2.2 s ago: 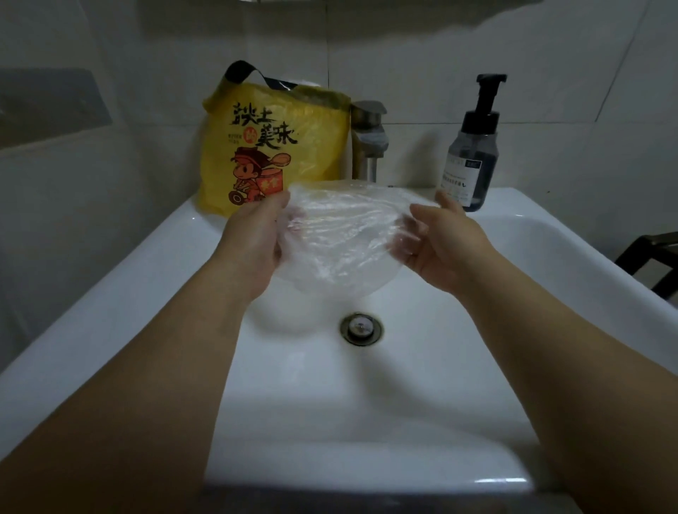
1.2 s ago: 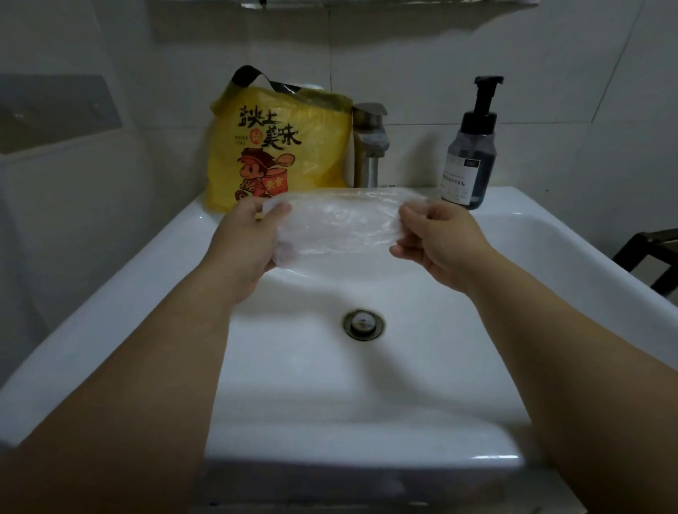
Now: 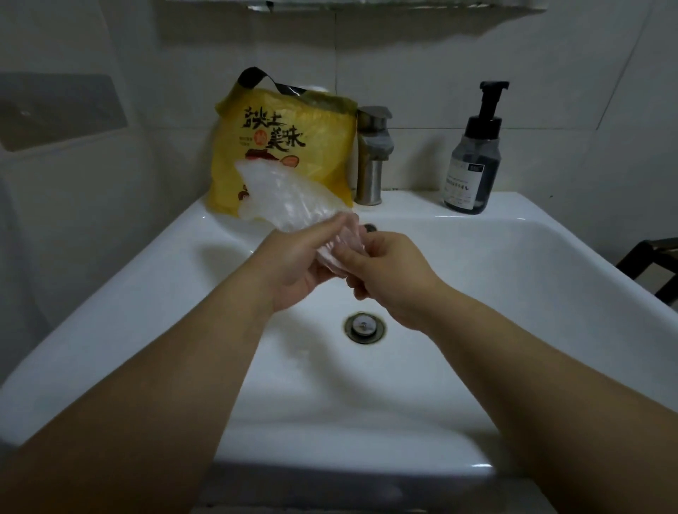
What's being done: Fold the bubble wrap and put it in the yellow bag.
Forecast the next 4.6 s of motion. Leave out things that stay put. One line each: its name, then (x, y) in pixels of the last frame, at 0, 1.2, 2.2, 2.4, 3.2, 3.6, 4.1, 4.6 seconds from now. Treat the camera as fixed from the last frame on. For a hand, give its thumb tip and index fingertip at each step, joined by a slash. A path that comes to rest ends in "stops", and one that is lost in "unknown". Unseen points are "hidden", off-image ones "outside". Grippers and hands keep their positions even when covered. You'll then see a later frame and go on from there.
clear bubble wrap: (302, 207) (328, 229) (339, 238) (352, 234) (350, 243) (333, 209) (331, 222) (356, 230)
left hand: (348, 212)/(361, 225) (335, 246)/(350, 236) (325, 217)/(337, 220) (331, 239)/(345, 232) (341, 248)/(335, 240) (360, 204)/(361, 219) (325, 190)/(333, 198) (329, 235)/(340, 231)
right hand: (333, 241)/(333, 261) (330, 226)/(325, 241) (344, 250)/(339, 247) (366, 231)/(360, 228) (356, 241)/(358, 237) (340, 239)/(342, 247) (341, 238)/(344, 246) (375, 229)/(368, 220)

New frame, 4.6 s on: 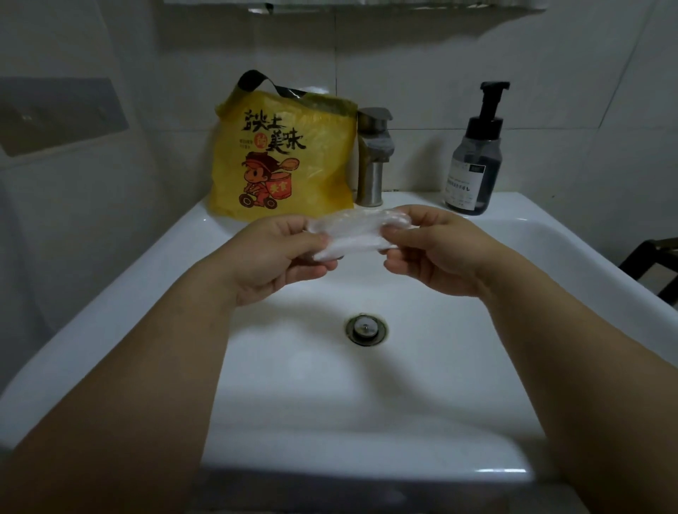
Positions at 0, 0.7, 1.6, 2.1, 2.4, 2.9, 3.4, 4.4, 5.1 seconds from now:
clear bubble wrap: (357, 232) (352, 240) (355, 239) (355, 260) (349, 236) (352, 225) (353, 231) (325, 235) (331, 241)
left hand: (330, 237)/(342, 233) (330, 233)/(331, 235) (318, 226)/(336, 227) (340, 259)/(339, 238) (330, 230)/(324, 234) (330, 223)/(336, 216) (333, 229)/(333, 227) (304, 191)/(307, 219) (308, 191)/(302, 230)
right hand: (377, 231)/(370, 223) (371, 234)/(371, 227) (381, 221)/(377, 207) (369, 256)/(366, 238) (369, 230)/(365, 241) (377, 218)/(371, 221) (371, 236)/(373, 234) (350, 238)/(348, 253) (348, 253)/(342, 253)

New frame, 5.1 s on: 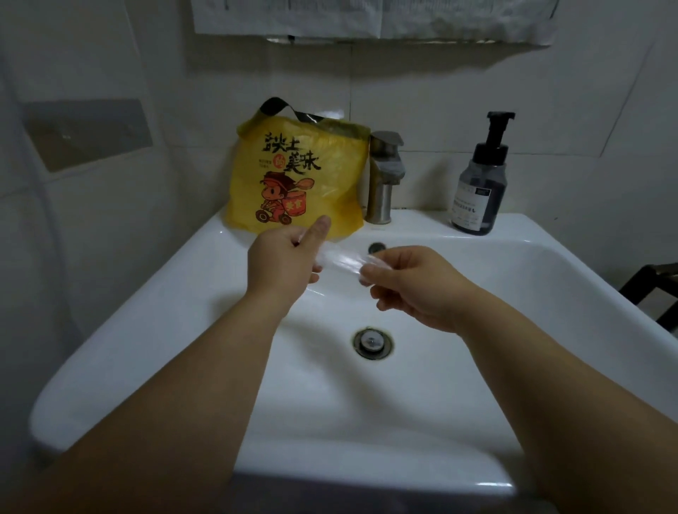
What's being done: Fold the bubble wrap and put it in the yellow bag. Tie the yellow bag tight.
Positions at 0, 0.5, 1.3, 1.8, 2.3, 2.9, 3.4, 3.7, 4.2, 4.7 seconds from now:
clear bubble wrap: (343, 259) (345, 97) hidden hidden hidden hidden hidden hidden hidden hidden
yellow drawstring bag: (298, 176) (298, 176) (293, 172) (316, 244) (347, 352) (344, 341) (351, 347) (354, 346) (357, 341) (367, 347)
left hand: (324, 211)/(316, 246) (285, 122)/(273, 77) (290, 94)/(300, 117) (311, 181)/(314, 202) (392, 292)/(384, 284) (372, 294)/(361, 299) (365, 314)/(355, 318) (364, 278)/(357, 284) (369, 291)/(344, 305) (386, 273)/(372, 265)
right hand: (360, 271)/(354, 269) (368, 107)/(362, 105) (290, 84)/(305, 128) (340, 201)/(343, 208) (373, 336)/(396, 351) (384, 278)/(379, 270) (354, 254)/(352, 273) (357, 292)/(349, 277) (368, 257)/(361, 249) (352, 268)/(354, 259)

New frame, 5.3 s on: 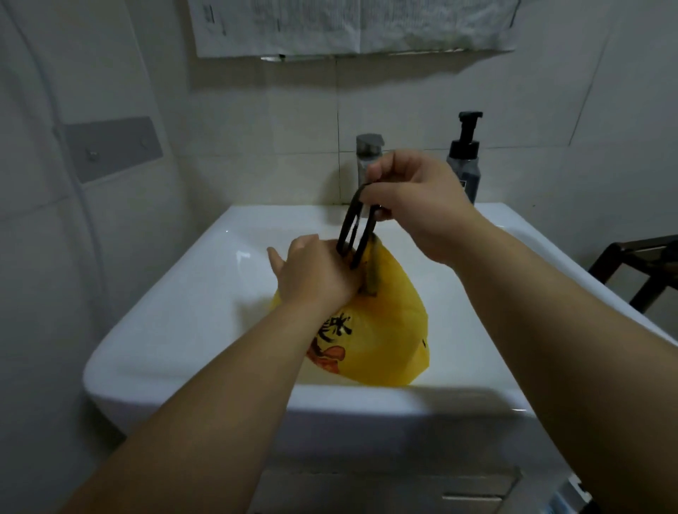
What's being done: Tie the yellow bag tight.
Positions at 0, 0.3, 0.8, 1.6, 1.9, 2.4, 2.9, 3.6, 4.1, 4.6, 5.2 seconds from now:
yellow drawstring bag: (362, 316) (358, 319) (353, 328) (354, 323) (354, 326) (354, 316) (358, 319) stops
left hand: (358, 251)/(354, 271) (359, 248)/(348, 224) (361, 259)/(355, 279) (364, 263)/(368, 279) (367, 271)/(361, 287) (360, 250)/(356, 266) (345, 281)/(359, 267) (321, 222)/(335, 237) (332, 250)/(333, 242) (328, 242)/(342, 245) (340, 225)/(350, 243)
right hand: (359, 193)/(366, 179) (357, 205)/(357, 196) (348, 215)/(353, 209) (346, 208)/(348, 200) (368, 200)/(371, 191) (348, 208)/(346, 203) (367, 191)/(371, 183) (346, 242)/(344, 247) (355, 239)/(347, 251) (336, 235)/(324, 233) (341, 248)/(346, 245)

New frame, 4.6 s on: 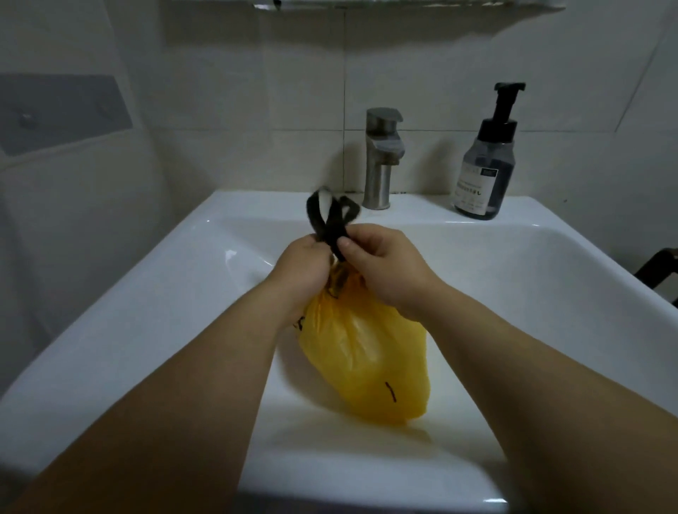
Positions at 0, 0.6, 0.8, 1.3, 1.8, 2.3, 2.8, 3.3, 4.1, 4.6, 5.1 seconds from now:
yellow drawstring bag: (366, 344) (364, 342) (361, 343) (360, 340) (380, 341) (347, 326) (341, 328) (349, 308) (361, 320) (355, 268) (245, 165)
left hand: (329, 240)/(346, 245) (346, 220)/(356, 243) (347, 220)/(363, 245) (344, 249)/(358, 234) (359, 241)/(366, 262) (325, 223)/(328, 215) (334, 218)/(342, 202) (293, 211)/(301, 230) (332, 242)/(330, 274) (336, 265)/(315, 211) (205, 166)/(190, 159)
right hand: (340, 233)/(324, 230) (345, 249)/(352, 246) (356, 265)/(345, 257) (359, 245)/(357, 257) (361, 248)/(358, 248) (356, 218)/(347, 224) (364, 216)/(347, 221) (405, 240)/(403, 243) (330, 291)/(346, 281) (369, 243)/(365, 209) (358, 188)/(350, 195)

